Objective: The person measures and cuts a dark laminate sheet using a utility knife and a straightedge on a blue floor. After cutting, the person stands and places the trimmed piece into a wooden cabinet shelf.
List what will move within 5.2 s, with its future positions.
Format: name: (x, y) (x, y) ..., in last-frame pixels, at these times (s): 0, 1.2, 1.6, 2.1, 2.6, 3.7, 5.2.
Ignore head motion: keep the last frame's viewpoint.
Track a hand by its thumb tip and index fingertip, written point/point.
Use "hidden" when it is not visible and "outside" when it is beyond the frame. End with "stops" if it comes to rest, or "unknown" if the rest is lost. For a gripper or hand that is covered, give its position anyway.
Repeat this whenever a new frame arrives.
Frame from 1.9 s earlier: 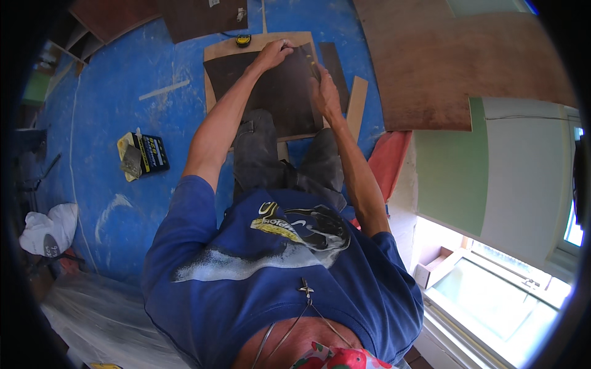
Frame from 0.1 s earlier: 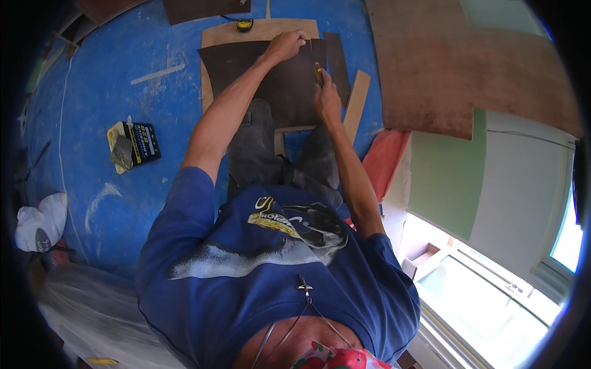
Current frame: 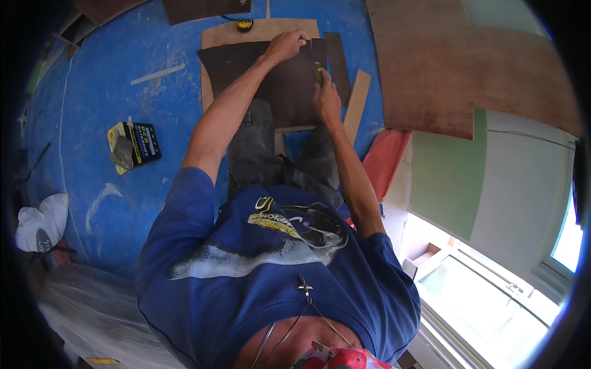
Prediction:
dark brown laminate sheet: (268, 83) (270, 72) (273, 65) (279, 67) (281, 62) (278, 63) (273, 65)
yellow and black utility knife: (319, 73) (322, 55) (303, 61) (316, 56) (314, 65) stops
left hand: (304, 42)/(304, 38) (291, 39)/(290, 32) (292, 34)/(287, 26) (301, 34)/(298, 32) stops
right hand: (316, 85)/(325, 69) (312, 63)/(316, 63) (299, 60)/(294, 62) (309, 60)/(309, 59) (313, 73)/(316, 65) stops

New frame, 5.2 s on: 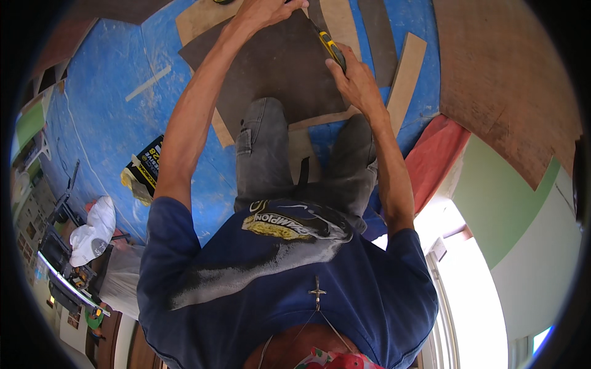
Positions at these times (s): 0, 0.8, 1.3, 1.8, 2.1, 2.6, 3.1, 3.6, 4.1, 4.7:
dark brown laminate sheet: (270, 66) (282, 65) (281, 66) (280, 66) (285, 67) (269, 66) stops
yellow and black utility knife: (331, 47) (358, 66) (349, 51) (348, 48) (348, 48) (342, 44) (329, 42) (328, 41) (335, 44) (333, 44)
left hand: (305, 3)/(300, 1) (310, 11)/(309, 7) (314, 11)/(314, 7) (312, 13)/(310, 8) (317, 12)/(318, 7) (298, 14)/(293, 11) (299, 14)/(295, 11) (297, 13)/(293, 13) (301, 11)/(297, 12) (301, 10)/(297, 11)
right hand: (331, 62)/(337, 46) (354, 80)/(357, 68) (345, 65)/(349, 52) (344, 61)/(353, 49) (342, 60)/(350, 45) (342, 61)/(346, 45) (331, 57)/(336, 42) (330, 54)/(335, 43) (334, 58)/(339, 45) (334, 58)/(339, 44)

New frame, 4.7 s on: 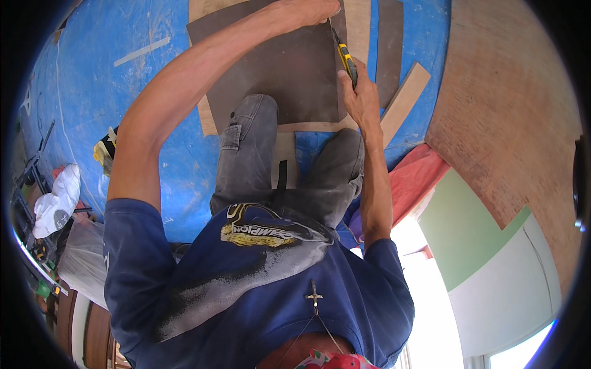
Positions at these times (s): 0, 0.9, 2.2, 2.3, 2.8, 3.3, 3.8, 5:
yellow and black utility knife: (346, 58) (342, 55) (343, 61) (344, 61) (349, 70) (348, 67) (343, 64) (346, 72)
left hand: (323, 15)/(318, 15) (322, 16)/(317, 17) (325, 23)/(318, 25) (326, 23)/(319, 24) (326, 21)/(319, 23) (328, 21)/(320, 22) (327, 24)/(320, 26) (325, 29)/(320, 28)
right hand: (343, 72)/(351, 59) (341, 69)/(349, 58) (342, 73)/(348, 62) (342, 74)/(349, 63) (346, 81)/(351, 69) (345, 79)/(351, 67) (342, 77)/(348, 66) (343, 84)/(349, 72)

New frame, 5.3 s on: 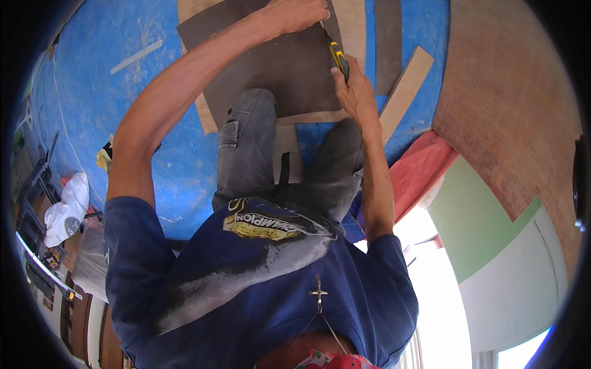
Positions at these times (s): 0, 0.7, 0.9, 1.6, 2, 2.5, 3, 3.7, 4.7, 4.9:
yellow and black utility knife: (338, 56) (345, 62) (343, 60) (339, 59) (346, 65) (343, 65) (343, 65) (343, 69) (340, 69) (341, 76)
left hand: (317, 19)/(312, 20) (318, 23)/(314, 20) (316, 22)/(312, 19) (317, 24)/(313, 21) (319, 22)/(316, 21) (318, 23)/(313, 22) (322, 24)/(317, 23) (320, 25)/(315, 24) (314, 31)/(314, 26) (314, 30)/(313, 25)
right hand: (337, 71)/(343, 58) (343, 77)/(350, 62) (341, 74)/(348, 59) (338, 73)/(345, 62) (344, 79)/(350, 65) (340, 79)/(347, 65) (340, 77)/(346, 65) (342, 82)/(348, 69) (338, 82)/(345, 70) (340, 87)/(346, 75)

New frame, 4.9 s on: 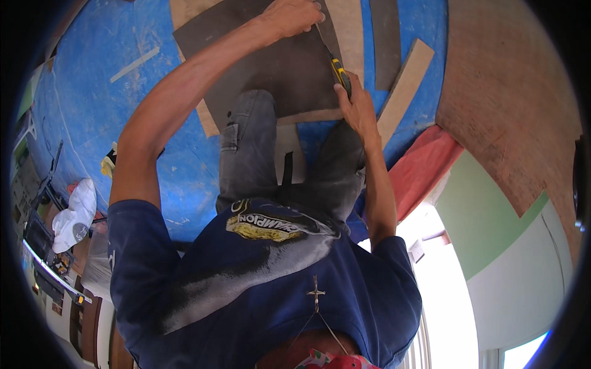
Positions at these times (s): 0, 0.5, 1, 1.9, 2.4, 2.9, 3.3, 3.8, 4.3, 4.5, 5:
dark brown laminate sheet: (267, 60) (267, 59) (267, 58) (270, 60) (269, 61) (271, 62) (271, 61) (266, 64) (257, 60) (251, 55) (246, 53)
yellow and black utility knife: (340, 73) (340, 74) (341, 74) (342, 85) (345, 94) (349, 110) (352, 119) (348, 116) (370, 101) (366, 85) (368, 92)
left hand: (309, 28)/(308, 23) (308, 26)/(309, 21) (305, 27)/(306, 21) (316, 48)/(318, 39) (312, 52)/(314, 43) (311, 53)/(313, 43) (309, 51)/(314, 41) (305, 50)/(307, 40) (296, 38)/(298, 27) (290, 40)/(302, 28) (209, 150)/(205, 138)
right hand: (339, 85)/(344, 72) (339, 86)/(345, 73) (338, 85)/(345, 72) (339, 95)/(345, 84) (342, 105)/(348, 94) (348, 119)/(352, 108) (352, 129)/(355, 119) (347, 124)/(353, 117) (364, 113)/(375, 101) (362, 96)/(376, 82) (309, 74)/(322, 64)

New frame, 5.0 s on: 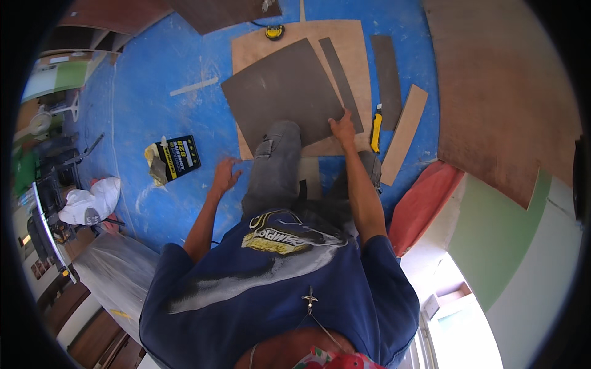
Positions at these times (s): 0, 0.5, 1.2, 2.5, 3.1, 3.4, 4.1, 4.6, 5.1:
dark brown laminate sheet: (284, 95) (285, 91) (275, 99) (291, 113) (354, 193) outside hidden outside outside
left hand: (242, 171)/(241, 160) (231, 204)/(226, 194) (233, 230)/(230, 222) (247, 178)/(247, 169) (242, 231)/(248, 223) (250, 281)/(255, 269) outside outside outside
right hand: (331, 119)/(342, 113) (334, 114)/(345, 110) (325, 122)/(335, 117) (340, 123)/(337, 126) (327, 236)/(346, 219) outside outside outside outside

